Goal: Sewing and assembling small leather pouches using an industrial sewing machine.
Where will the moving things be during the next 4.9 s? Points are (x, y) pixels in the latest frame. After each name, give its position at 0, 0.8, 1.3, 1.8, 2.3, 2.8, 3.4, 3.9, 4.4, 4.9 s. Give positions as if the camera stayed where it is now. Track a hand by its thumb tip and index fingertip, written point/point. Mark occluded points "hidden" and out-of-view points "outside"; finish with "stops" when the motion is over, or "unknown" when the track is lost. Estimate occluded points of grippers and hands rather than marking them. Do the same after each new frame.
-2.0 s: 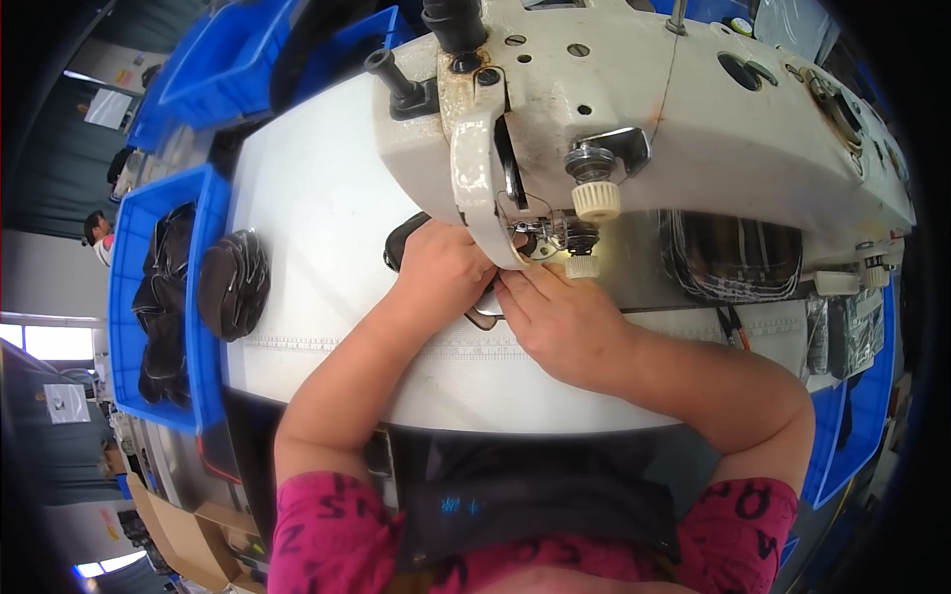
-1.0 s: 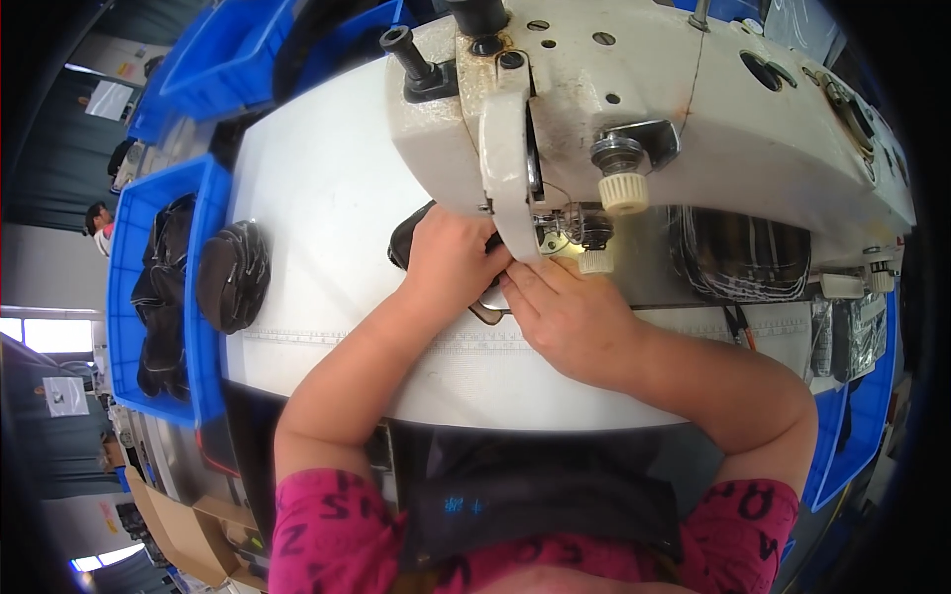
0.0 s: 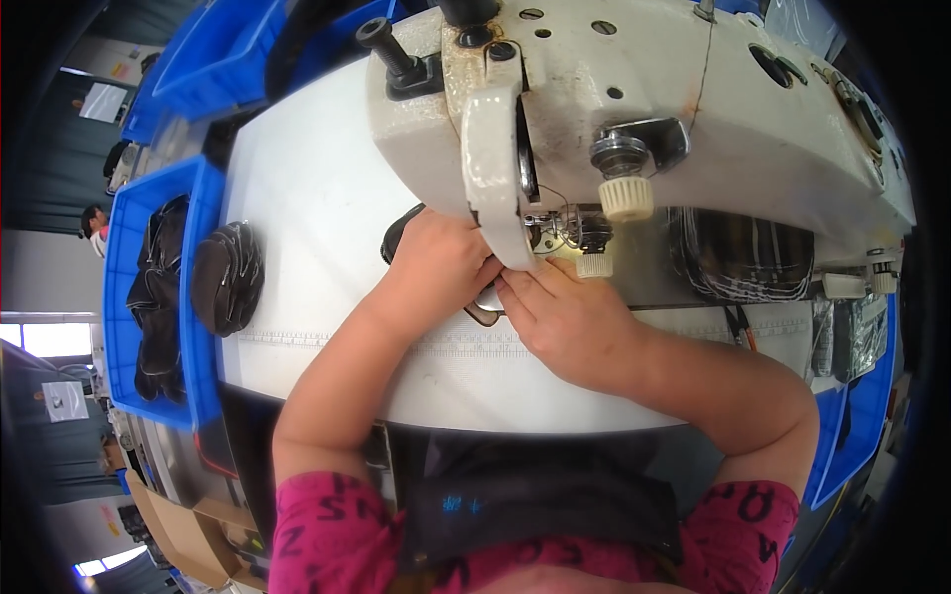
dark leather zip pouch: (407, 238) (427, 226) (434, 226) (458, 235) (454, 233) (462, 240) (478, 251) (479, 244) (490, 246) (484, 238)
left hand: (496, 257)/(508, 239) (500, 257)/(525, 238) (503, 266)/(525, 228) (512, 271)/(525, 238) (505, 277)/(526, 237) (518, 286)/(534, 236) (481, 331)/(529, 251) (471, 317)/(528, 248) (484, 280)/(494, 217) (507, 295)/(523, 267)
right hand: (530, 318)/(510, 281) (530, 325)/(511, 287) (536, 316)/(521, 288) (541, 322)/(529, 296) (539, 328)/(529, 301) (549, 325)/(542, 300) (555, 314)/(546, 288) (544, 320)/(529, 292) (534, 316)/(521, 294) (542, 331)/(539, 311)

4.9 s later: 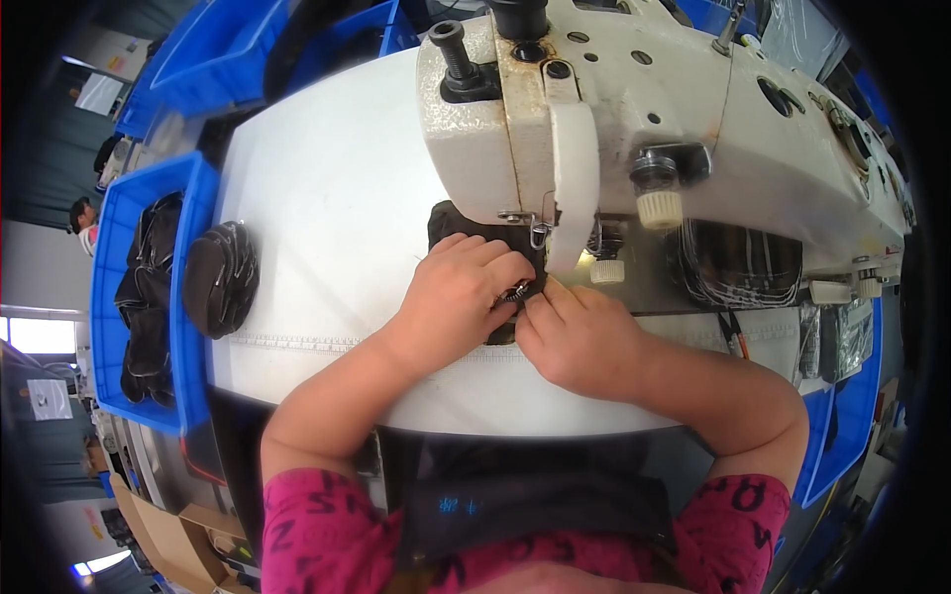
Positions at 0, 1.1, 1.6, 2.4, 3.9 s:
right hand: (542, 337)/(539, 317) (533, 357)/(533, 331) (540, 362)/(541, 335) (547, 356)/(539, 316) (542, 348)/(541, 321)

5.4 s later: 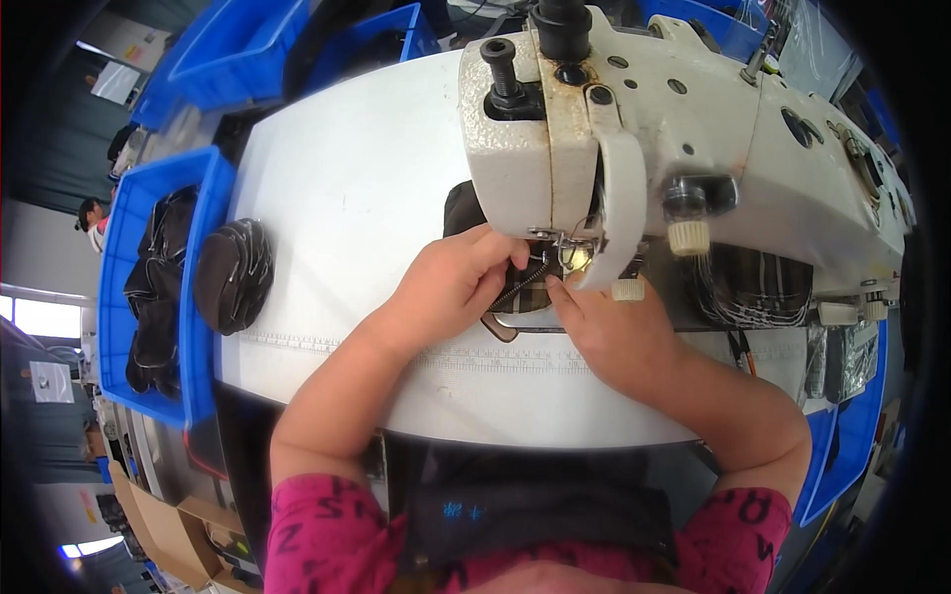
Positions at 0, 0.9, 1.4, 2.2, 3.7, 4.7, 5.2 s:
dark leather zip pouch: (493, 238) (485, 237) (479, 239) (473, 230) (470, 219) (466, 220) (458, 224)
left hand: (501, 278)/(509, 267) (521, 292)/(544, 273) (525, 309)/(550, 288) (529, 292)/(544, 272) (530, 290)/(549, 261) stops
right hand: (581, 318)/(558, 279) (569, 335)/(560, 311) (571, 342)/(567, 326) (575, 328)/(556, 291) (580, 311)/(559, 271) (580, 318)/(557, 281) (580, 311)/(562, 281)

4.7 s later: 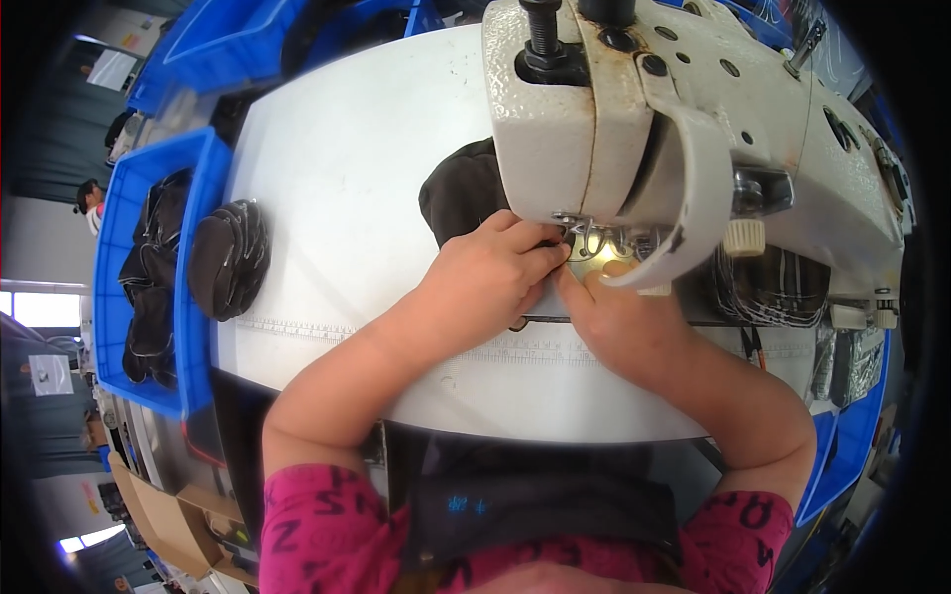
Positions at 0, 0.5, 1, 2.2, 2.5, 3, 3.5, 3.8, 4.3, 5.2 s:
dark leather zip pouch: (473, 200) (465, 205) (465, 201) (463, 217) (465, 220) (472, 229) (507, 264) (486, 237) (493, 231) (498, 216)
orange and black thread snips: (753, 347) (753, 347) (753, 347) (753, 347) (753, 347) (753, 347) (753, 347) (753, 347) (753, 347) (766, 367)
left hand: (534, 281)/(560, 253) (536, 280)/(556, 248) (522, 283)/(552, 249) (534, 284)/(559, 253) (543, 287)/(556, 262) (543, 267)/(557, 247) (510, 241)/(518, 211) (508, 277)/(534, 275) (525, 300)/(530, 281) (538, 274)/(532, 258)
right hand: (590, 307)/(568, 268) (591, 299)/(573, 267) (592, 300)/(574, 266) (585, 316)/(558, 281) (587, 316)/(562, 282) (589, 306)/(568, 273) (565, 304)/(561, 294) (567, 302)/(552, 289) (561, 320)/(553, 313) (761, 390)/(773, 367)

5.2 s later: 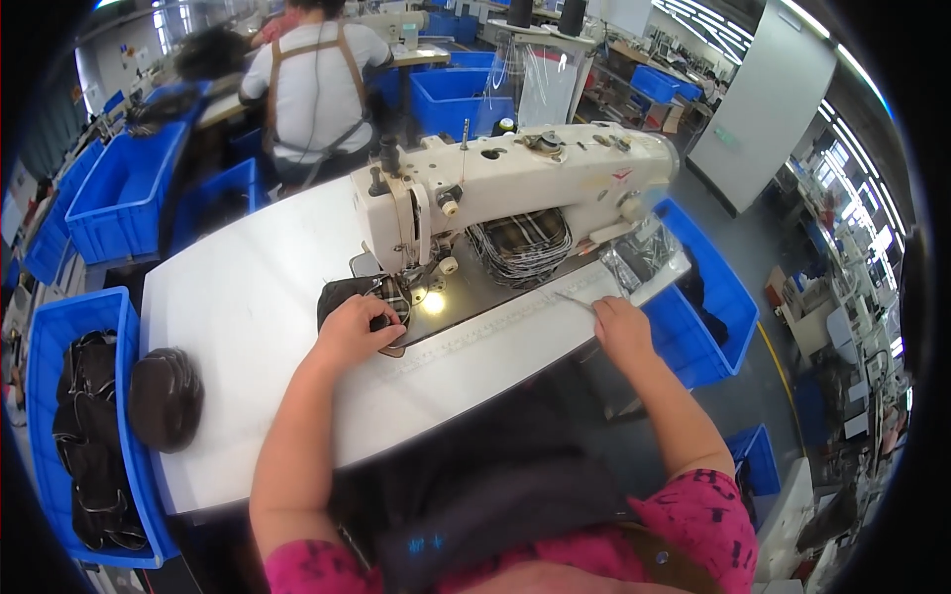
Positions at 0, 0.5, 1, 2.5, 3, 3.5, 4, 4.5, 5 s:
orange and black thread snips: (582, 304) (598, 235) (588, 218) stops
left hand: (399, 330)/(392, 324) (405, 326)/(402, 312) (382, 299)/(393, 296) (393, 330)/(398, 303) (402, 335)/(406, 322) (406, 344)/(413, 325) (404, 337)/(407, 318) stops
right hand: (598, 324)/(594, 305) (598, 240)/(589, 237) (489, 316)/(480, 303) (429, 333)/(408, 318) (442, 349)/(426, 334) (444, 362)/(425, 344) (438, 351)/(423, 337) stops

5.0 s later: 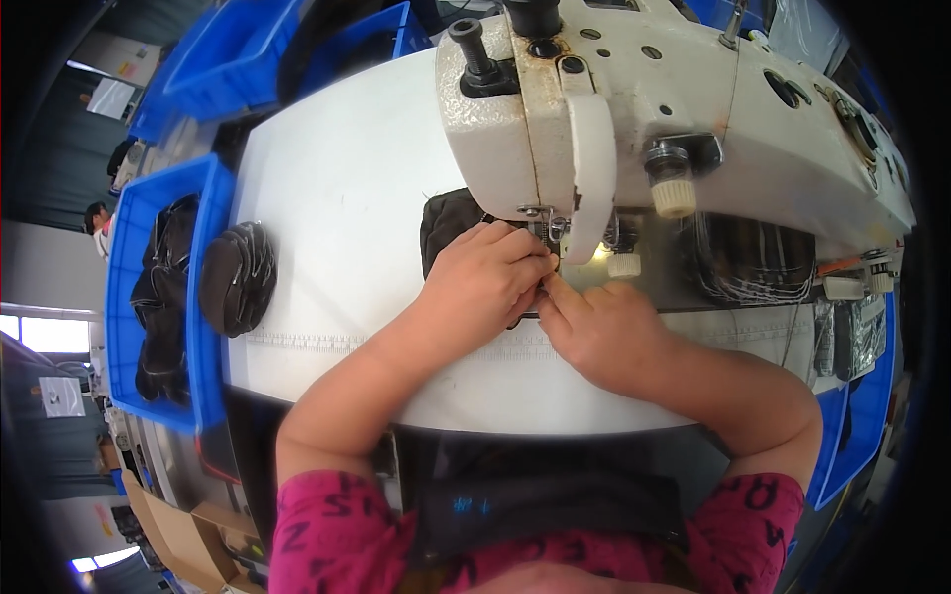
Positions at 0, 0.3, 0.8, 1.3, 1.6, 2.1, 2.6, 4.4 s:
left hand: (529, 288)/(552, 262) (531, 274)/(546, 250) (533, 266)/(547, 247) (536, 263)/(546, 247) (535, 261)/(540, 248) (531, 260)/(542, 249) (533, 252)/(538, 238) (521, 269)/(538, 252)
right hand: (568, 329)/(553, 296) (571, 313)/(556, 282) (566, 318)/(552, 288) (567, 316)/(552, 283) (569, 305)/(555, 276) (569, 313)/(556, 279) (574, 303)/(558, 270) (586, 274)/(566, 246)

